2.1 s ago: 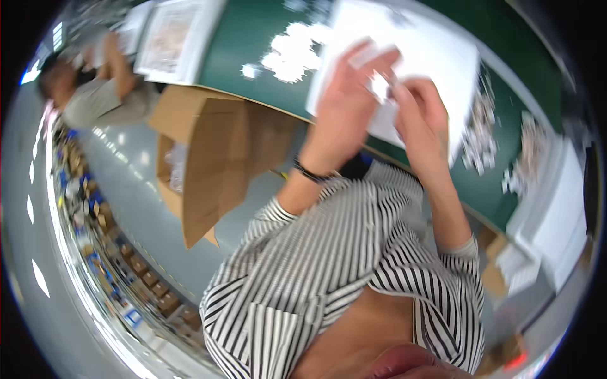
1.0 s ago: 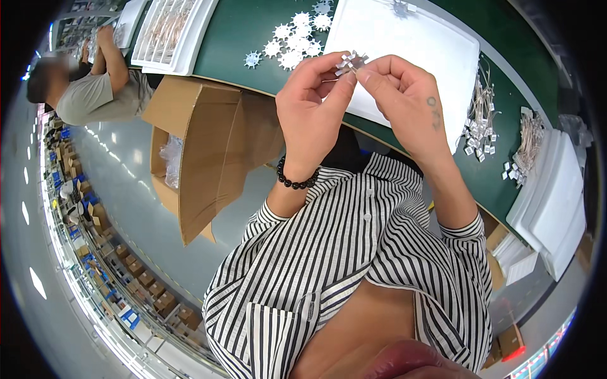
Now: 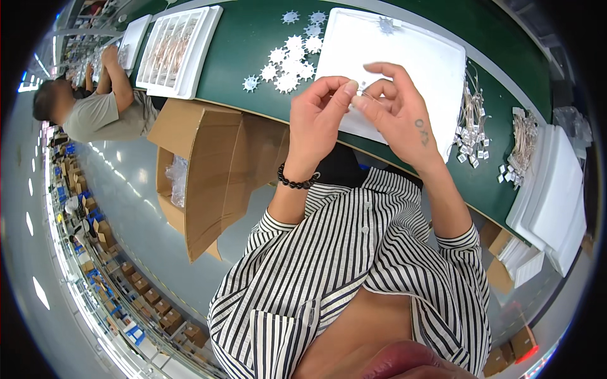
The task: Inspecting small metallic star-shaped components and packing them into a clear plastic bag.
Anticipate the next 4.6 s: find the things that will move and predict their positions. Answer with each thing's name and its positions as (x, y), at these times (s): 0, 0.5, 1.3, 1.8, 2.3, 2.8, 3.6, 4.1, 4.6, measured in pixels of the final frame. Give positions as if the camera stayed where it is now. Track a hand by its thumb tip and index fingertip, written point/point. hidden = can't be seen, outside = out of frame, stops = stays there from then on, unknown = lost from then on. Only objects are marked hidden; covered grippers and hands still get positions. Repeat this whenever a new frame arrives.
star-shaped metal plate: (358, 94) (417, 43) (386, 29) stops
star-shaped metal plate: hidden hidden (285, 27) (337, 72) (337, 83) (392, 88) (374, 73) (361, 78) (369, 83)
thin wire with white connector: (366, 57) (390, 25) (361, 21) stops
thin wire with white connector: hidden hidden hidden hidden (498, 116) (474, 103) (387, 73) (350, 90) (364, 79)
left hand: (350, 90)/(352, 85) (351, 13)/(349, 16) (284, 19)/(273, 16) (324, 63)/(320, 54) (328, 77)/(326, 63) (383, 85)/(379, 69) (373, 85)/(362, 62) (367, 91)/(357, 67) (366, 86)/(368, 73)
right hand: (362, 98)/(360, 100) (419, 50)/(423, 41) (471, 82)/(477, 79) (469, 92)/(472, 91) (513, 82)/(506, 75) (519, 55)/(512, 49) (389, 77)/(383, 70) (380, 75)/(373, 68) (387, 78)/(374, 63)

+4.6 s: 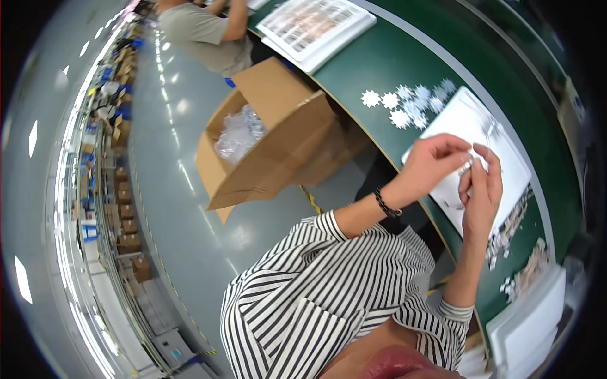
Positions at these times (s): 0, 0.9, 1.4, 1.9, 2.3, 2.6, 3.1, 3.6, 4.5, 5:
star-shaped metal plate: (471, 160) (480, 170) (512, 156) stops
star-shaped metal plate: hidden hidden hidden (421, 86) (452, 101) (453, 104) (446, 101) (456, 129) (511, 161) (508, 150)
thin wire with white connector: (468, 156) (485, 156) (518, 144) stops
thin wire with white connector: hidden hidden hidden (484, 136) (464, 121) (462, 124) (458, 124) (459, 112) (518, 152) (500, 136)
left hand: (461, 159)/(467, 151) (473, 151)/(477, 149) (416, 85)/(408, 69) (427, 93)/(422, 83) (451, 114)/(445, 91) (454, 118)/(448, 93) (449, 114)/(443, 93) (453, 130)/(452, 114) (515, 152)/(514, 143) (426, 59)/(424, 54)
right hand: (478, 163)/(474, 146) (474, 175)/(481, 156) (511, 164)/(512, 161) (485, 147)/(473, 147) (469, 134)/(458, 132) (466, 139)/(456, 139) (463, 143)/(456, 144) (465, 143)/(462, 140) (506, 175)/(506, 163) (507, 159)/(501, 154)

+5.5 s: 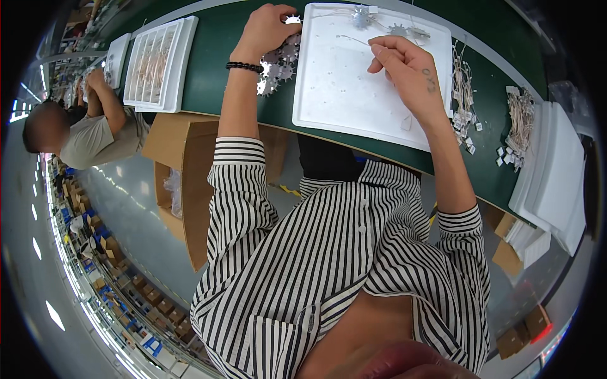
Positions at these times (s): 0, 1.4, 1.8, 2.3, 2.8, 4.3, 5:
star-shaped metal plate: (293, 21) (336, 60) (390, 33) (359, 23) (337, 21) stops
star-shaped metal plate: hidden hidden hidden hidden hidden (310, 57) (363, 54)
thin wire with white connector: (356, 39) (315, 49) (363, 25) (339, 24) (321, 24) stops
thin wire with white connector: hidden hidden hidden hidden (392, 61) hidden (333, 46)
left hand: (296, 23)/(291, 9) (311, 54)/(312, 49) (341, 36)/(342, 30) (323, 14)/(316, 10) (288, 45)/(273, 31) (305, 64)/(299, 50) (310, 38)/(306, 29)
right hand: (378, 50)/(369, 49) (350, 65)/(345, 55) (403, 51)/(400, 40) (402, 71)/(398, 58) (397, 67)/(388, 71) (323, 57)/(321, 66) (374, 73)/(377, 62)

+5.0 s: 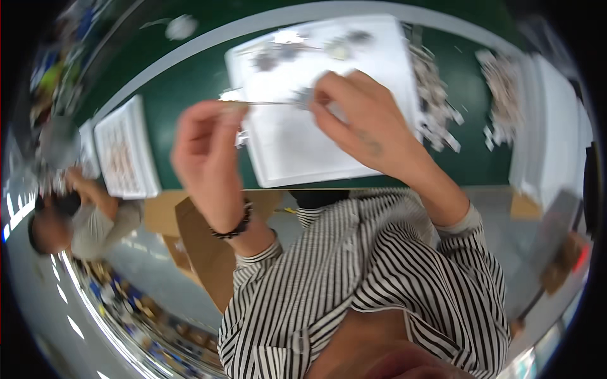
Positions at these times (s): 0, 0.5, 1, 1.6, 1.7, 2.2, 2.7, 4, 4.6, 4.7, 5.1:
star-shaped metal plate: (304, 99) (291, 94) stops
star-shaped metal plate: hidden hidden hidden (206, 86) (224, 89) (252, 114) (263, 123) (318, 99) (341, 60) (340, 73) (335, 83)
star-shaped metal plate: hidden hidden hidden (205, 113) (218, 121) (234, 159) (247, 163) hidden hidden (265, 91) (258, 124)
thin wire with white connector: (268, 103) (275, 86) stops
thin wire with white connector: hidden hidden (433, 33) (382, 125) (355, 145) (271, 78) (285, 110) (332, 93) (302, 51) (317, 54) (312, 84)
thin wire with white connector: hidden hidden hidden hidden hidden (274, 121) (225, 120) hidden hidden (319, 54) (293, 139)
left hand: (238, 113)/(231, 104) (193, 137)/(181, 133) (232, 110)/(209, 99) (217, 102)/(199, 93) (225, 114)/(203, 99) (256, 150)/(227, 129) (260, 155)/(246, 131) (319, 110)/(312, 106) (271, 80)/(258, 68) (272, 85)/(252, 63) (274, 129)/(220, 87)
right hand: (324, 114)/(323, 100) (429, 47)/(431, 47) (438, 15)/(434, 10) (333, 64)/(323, 50) (288, 111)/(281, 101) (261, 146)/(262, 140) (270, 143)/(272, 139) (357, 93)/(342, 85) (327, 97)/(329, 83) (330, 90)/(332, 81) (319, 146)/(316, 140)

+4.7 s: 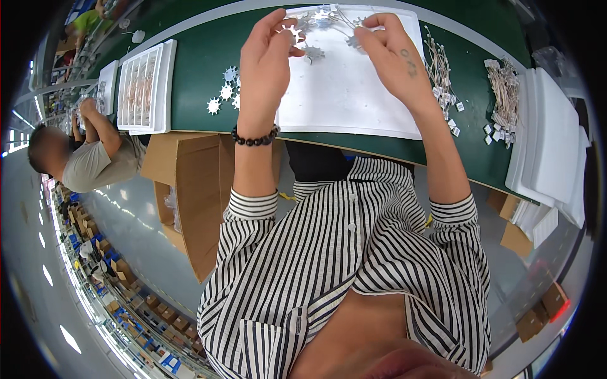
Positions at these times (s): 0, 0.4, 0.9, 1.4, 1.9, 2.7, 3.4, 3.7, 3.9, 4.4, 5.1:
star-shaped metal plate: (292, 35) (285, 51) (277, 59) (269, 70) (265, 72) (273, 76) (301, 79) (304, 93) (325, 94) (390, 86) (364, 48)
thin wire with white connector: (340, 26) (330, 49) stops
thin wire with white connector: (342, 17) (312, 67) (307, 71) (297, 82) (292, 87) (303, 83) (289, 65) (286, 81) (335, 93) (376, 62) (347, 36)
left hand: (300, 29)/(287, 13) (295, 55)/(259, 19) (270, 65)/(258, 43) (264, 79)/(254, 59) (258, 86)/(240, 69) (266, 90)/(249, 74) (282, 94)/(266, 79) (291, 91)/(277, 72) (318, 88)/(309, 73) (375, 40)/(366, 31) (286, 88)/(283, 78)
right hand: (347, 44)/(349, 42) (330, 73)/(328, 74) (321, 80)/(323, 94) (312, 90)/(314, 104) (306, 94)/(308, 108) (307, 89)/(314, 91) (304, 91)/(309, 88) (311, 100)/(311, 94) (332, 93)/(334, 80) (395, 99)/(400, 80) (445, 124)/(441, 96)

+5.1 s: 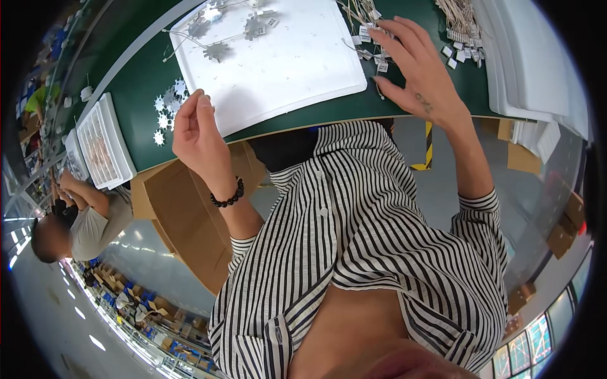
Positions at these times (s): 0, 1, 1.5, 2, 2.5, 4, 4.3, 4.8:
star-shaped metal plate: hidden hidden (182, 83) (143, 88) (249, 65) (255, 86) (257, 91) (295, 51)
thin wire with white connector: (377, 87) (377, 87) (362, 102) (369, 100) (286, 130) (271, 154) (293, 146) (279, 58)
left hand: (203, 99)/(199, 90) (183, 116)/(172, 111) (188, 83)/(174, 77) (149, 88)/(145, 85) (250, 76)/(237, 58) (249, 101)/(247, 80) (246, 95)/(254, 84) (273, 50)/(277, 50)
right hand: (393, 64)/(375, 35) (416, 84)/(400, 73) (404, 88)/(389, 78) (394, 89)/(381, 79) (320, 50)/(310, 46) (264, 81)/(265, 91) (269, 87)/(270, 95) (298, 64)/(298, 47)

